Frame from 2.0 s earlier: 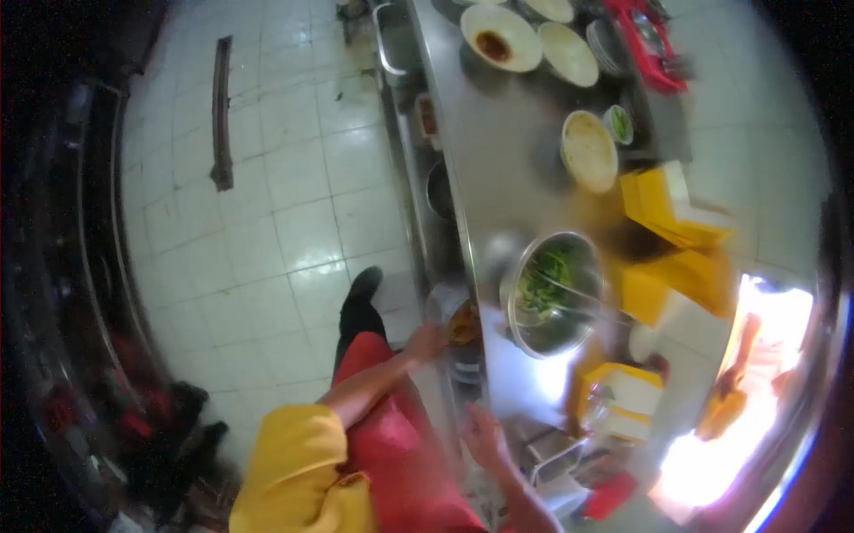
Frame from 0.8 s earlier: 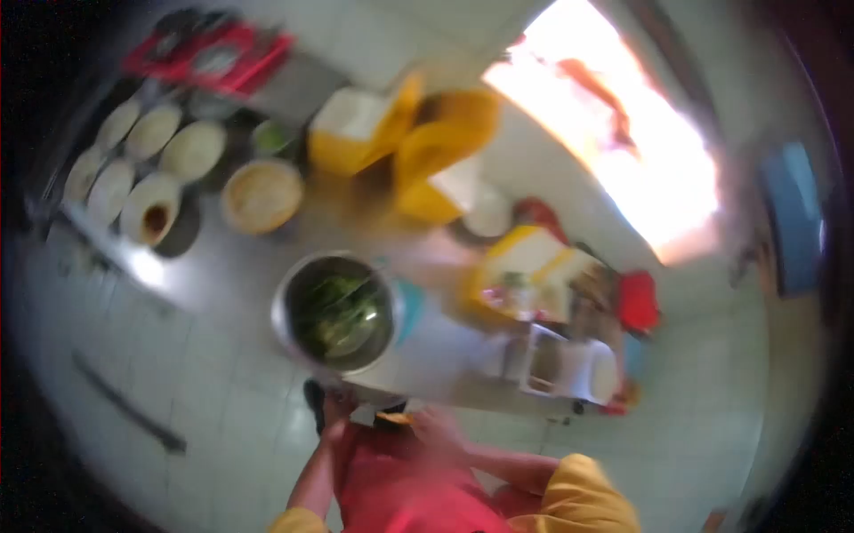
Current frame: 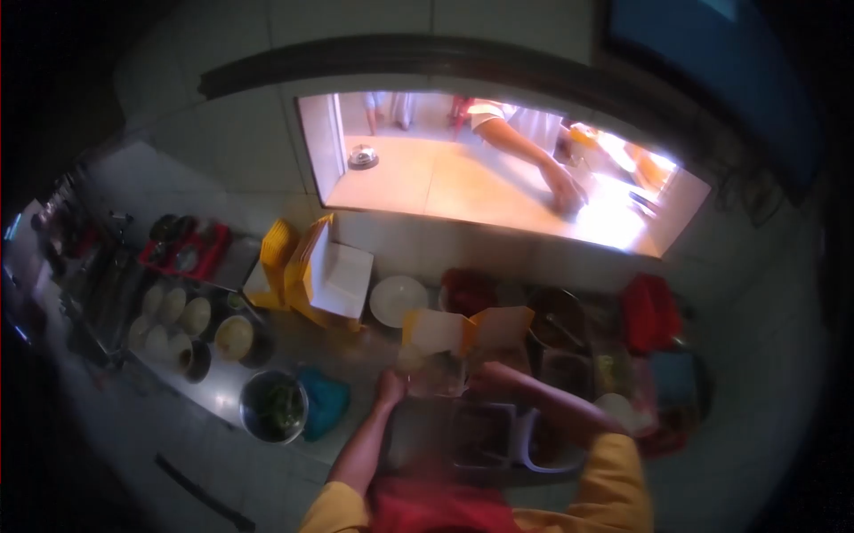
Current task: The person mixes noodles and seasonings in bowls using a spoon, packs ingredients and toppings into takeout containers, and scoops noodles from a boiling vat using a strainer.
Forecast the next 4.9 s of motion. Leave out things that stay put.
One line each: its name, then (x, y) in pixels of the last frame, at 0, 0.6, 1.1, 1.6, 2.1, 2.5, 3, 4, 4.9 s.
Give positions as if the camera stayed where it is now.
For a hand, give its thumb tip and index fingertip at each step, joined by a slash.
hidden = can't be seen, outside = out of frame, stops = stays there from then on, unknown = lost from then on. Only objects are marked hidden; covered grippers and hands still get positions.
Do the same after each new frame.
yellow takeout box: (435, 357) (400, 370) (462, 205) (489, 170) stops
yellow takeout box: (499, 344) (499, 344) (499, 344) (499, 344) (480, 353) (447, 319) (572, 203) (571, 194) (571, 194)
white bowl: (468, 296) (468, 296) (468, 296) (468, 296) (468, 296) hidden hidden (462, 301) (436, 344)
bunch of red spoons: (468, 290) (468, 290) (468, 290) (468, 290) (468, 290) (468, 290) (468, 290) (463, 299) (422, 325)
left hand: (403, 370)/(403, 367) (366, 396)/(365, 399) (418, 222)/(418, 231) (460, 347)/(453, 353) (450, 366)/(446, 363) (411, 340)/(406, 338) (499, 178)/(496, 187) (411, 335)/(410, 325) (412, 331)/(417, 330)
right hand: (470, 381)/(476, 380) (438, 391)/(441, 386) (497, 224)/(501, 233) (528, 324)/(531, 323) (502, 358)/(503, 356) (487, 341)/(489, 344) (580, 236)/(575, 242) (448, 298)/(459, 282) (424, 348)/(424, 339)

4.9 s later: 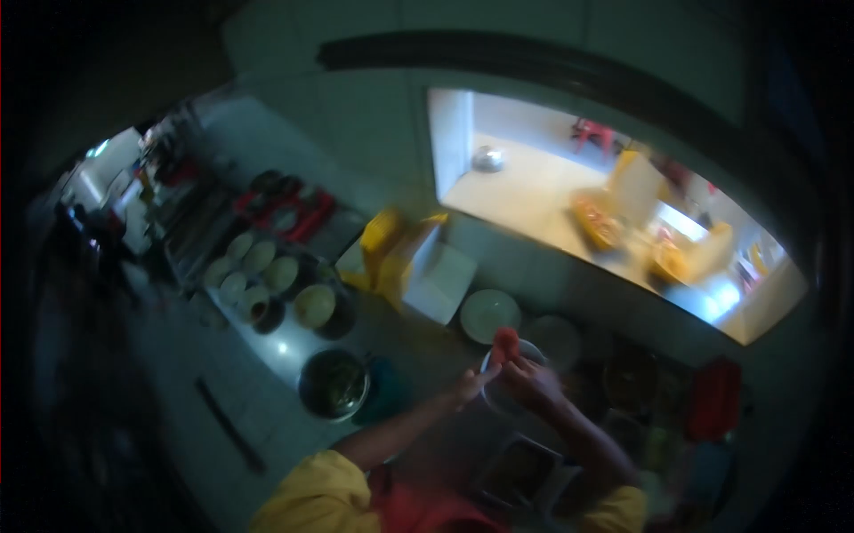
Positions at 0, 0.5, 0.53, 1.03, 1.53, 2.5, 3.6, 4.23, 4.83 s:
white bowl: (514, 377) (450, 406) (449, 405) (456, 401) stops
bunch of red spoons: (506, 348) (513, 376) (513, 364) (488, 312) stops
steel bowl of greens: (334, 384) (334, 384) (334, 384) (334, 384) (318, 359) (329, 224) (320, 225) stops
square steel pan: (519, 472) (519, 472) (519, 472) (519, 472) (519, 472) (524, 465) (574, 403) stops
left hand: (495, 358)/(500, 355) (426, 394)/(436, 397) (427, 394)/(433, 396) (357, 428)/(363, 428) (297, 379)/(305, 378) (307, 248)/(316, 251) (422, 444)/(423, 441) (285, 500)/(284, 495) (328, 453)/(332, 452)
right hand: (502, 379)/(505, 370) (489, 370)/(496, 377) (495, 357)/(499, 363) (483, 325)/(494, 305) (466, 397)/(475, 366) (500, 484)/(485, 483) (472, 485)/(468, 486) (428, 419)/(425, 419) (412, 512)/(419, 503)

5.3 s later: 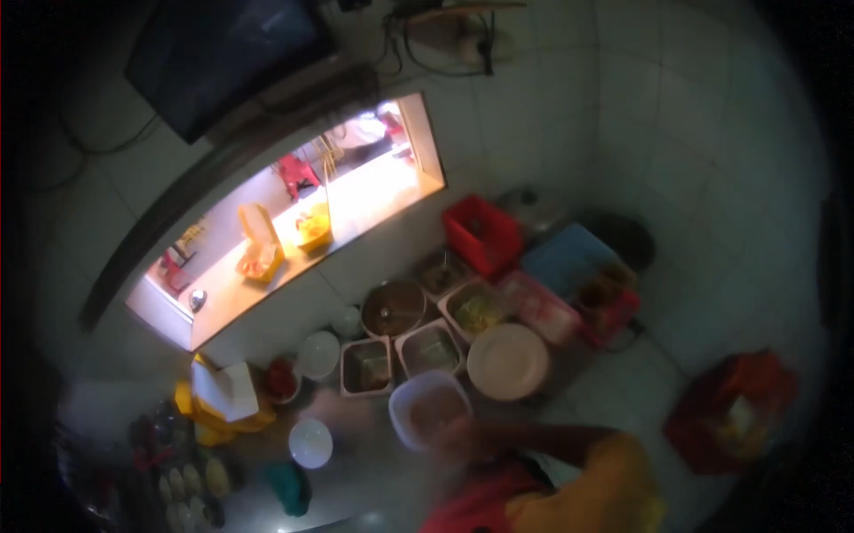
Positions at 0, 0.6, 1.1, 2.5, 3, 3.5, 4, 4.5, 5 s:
left hand: (385, 515)/(390, 514) (418, 512)/(420, 510) outside outside unknown
right hand: (442, 453)/(436, 448) (483, 244)/(484, 244) (468, 234)/(468, 230) outside outside unknown

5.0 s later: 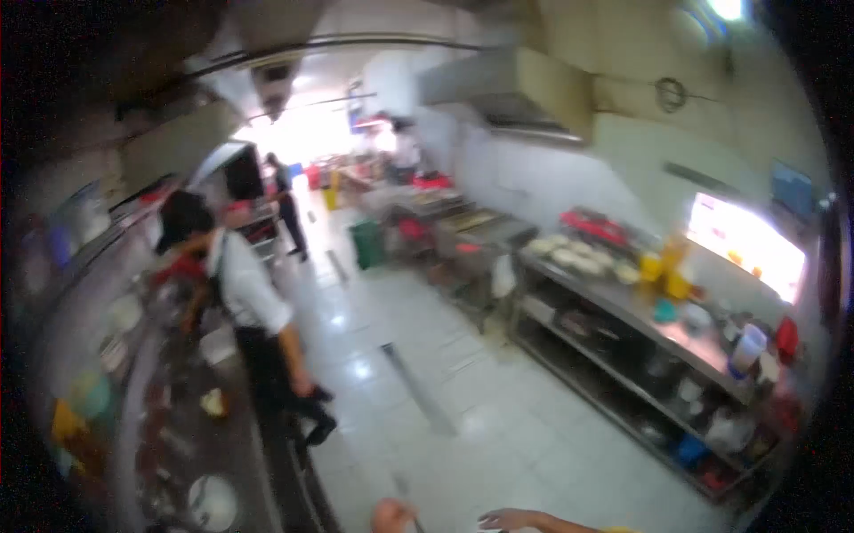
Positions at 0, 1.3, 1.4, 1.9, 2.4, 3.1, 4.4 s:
long metal chopsticks: hidden hidden hidden hidden hidden (503, 218) (483, 204)
left hand: (403, 510)/(400, 507) (616, 278)/(616, 284) (620, 278)/(619, 283) (620, 280)/(619, 286) (583, 287)/(578, 293) (484, 287)/(478, 289) (452, 190)/(453, 197)
right hand: (488, 523)/(484, 519) (699, 310)/(696, 312) (700, 313)/(697, 314) (696, 307)/(692, 311) (611, 302)/(608, 309) (511, 248)/(509, 251) (490, 219)/(493, 222)

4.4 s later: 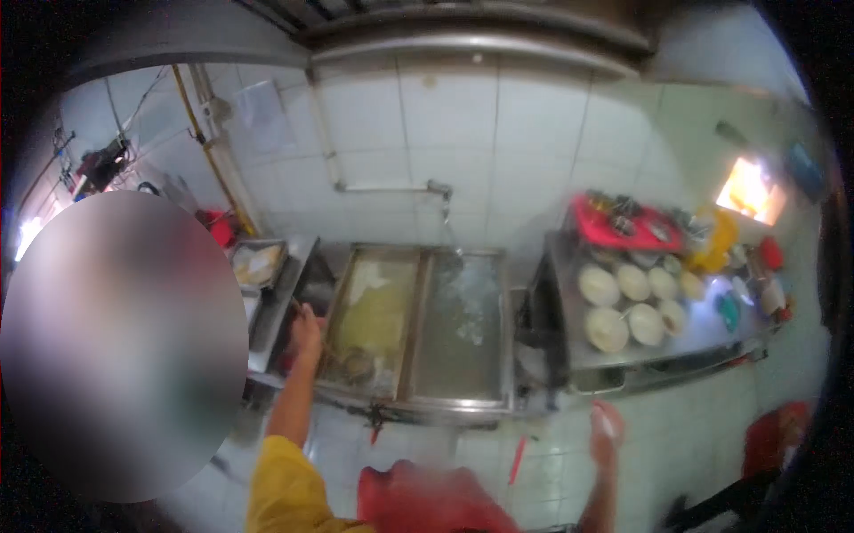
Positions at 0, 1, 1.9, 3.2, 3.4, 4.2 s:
long-handled noodle strainer: (354, 364) (342, 319) (334, 320) (346, 328) (349, 331) (361, 336)
long metal chopsticks: (604, 414) (347, 356) (353, 339) (365, 336) (373, 342) (378, 349)
left hand: (308, 301)/(317, 311) (338, 297)/(341, 306) (335, 302)/(340, 312) (344, 314)/(348, 308) (345, 313)/(346, 313) (355, 312)/(357, 317)
right hand: (599, 410)/(597, 406) (365, 362)/(373, 356) (364, 340)/(371, 342) (380, 336)/(375, 344) (378, 341)/(381, 348) (383, 346)/(380, 348)

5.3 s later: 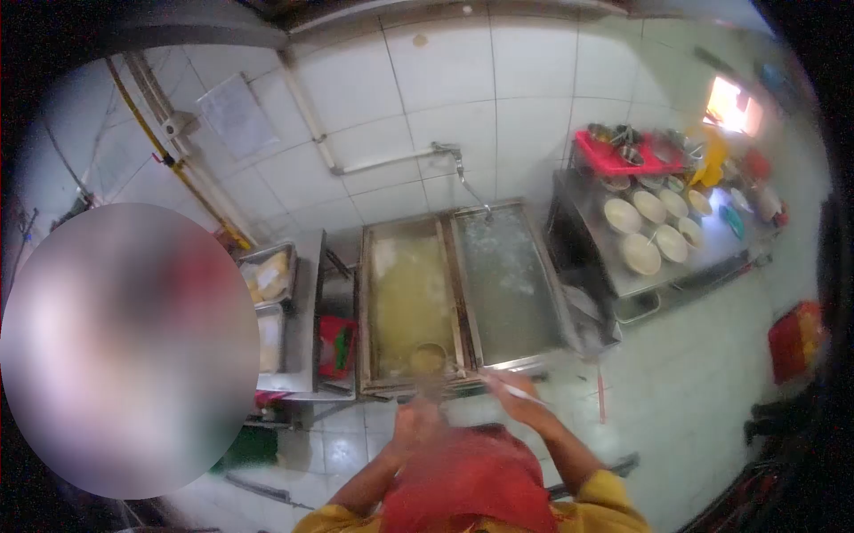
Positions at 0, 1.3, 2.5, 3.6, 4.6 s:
long-handled noodle strainer: (427, 361) (400, 363) (410, 359) (396, 360) (396, 361)
long metal chopsticks: (504, 386) (490, 355) (486, 360) (487, 348) (491, 351)
left hand: (437, 411)/(431, 418) (406, 390)/(405, 398) (430, 402)/(424, 411) (404, 392)/(406, 396) (408, 397)/(405, 405)
right hand: (493, 379)/(485, 370) (519, 350)/(507, 352) (488, 352)/(481, 357) (518, 339)/(506, 343) (512, 332)/(501, 339)

